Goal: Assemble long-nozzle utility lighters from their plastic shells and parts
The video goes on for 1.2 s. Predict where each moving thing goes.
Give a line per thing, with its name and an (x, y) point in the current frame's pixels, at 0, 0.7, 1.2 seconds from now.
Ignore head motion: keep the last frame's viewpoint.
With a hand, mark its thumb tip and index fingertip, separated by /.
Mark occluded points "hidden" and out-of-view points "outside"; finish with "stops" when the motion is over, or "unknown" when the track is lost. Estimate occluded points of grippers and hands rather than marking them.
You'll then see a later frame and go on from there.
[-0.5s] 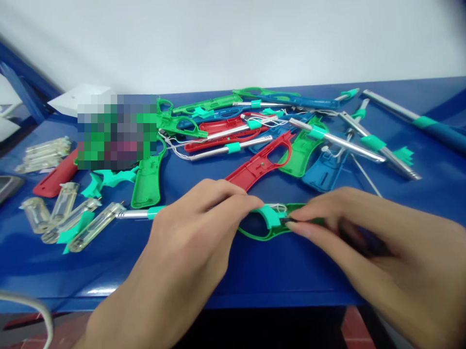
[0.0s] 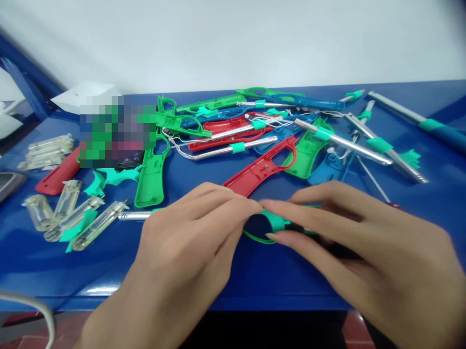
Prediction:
left hand: (240, 208)/(263, 215) (229, 215)/(250, 212) (230, 212)/(252, 211)

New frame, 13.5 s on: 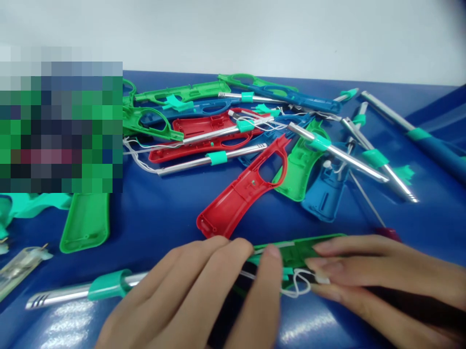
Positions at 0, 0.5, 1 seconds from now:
green lighter shell with metal nozzle and wired igniter: (256, 262) (262, 264) (269, 252)
left hand: (259, 312)/(279, 264) (266, 291)/(276, 264) (260, 280)/(273, 277)

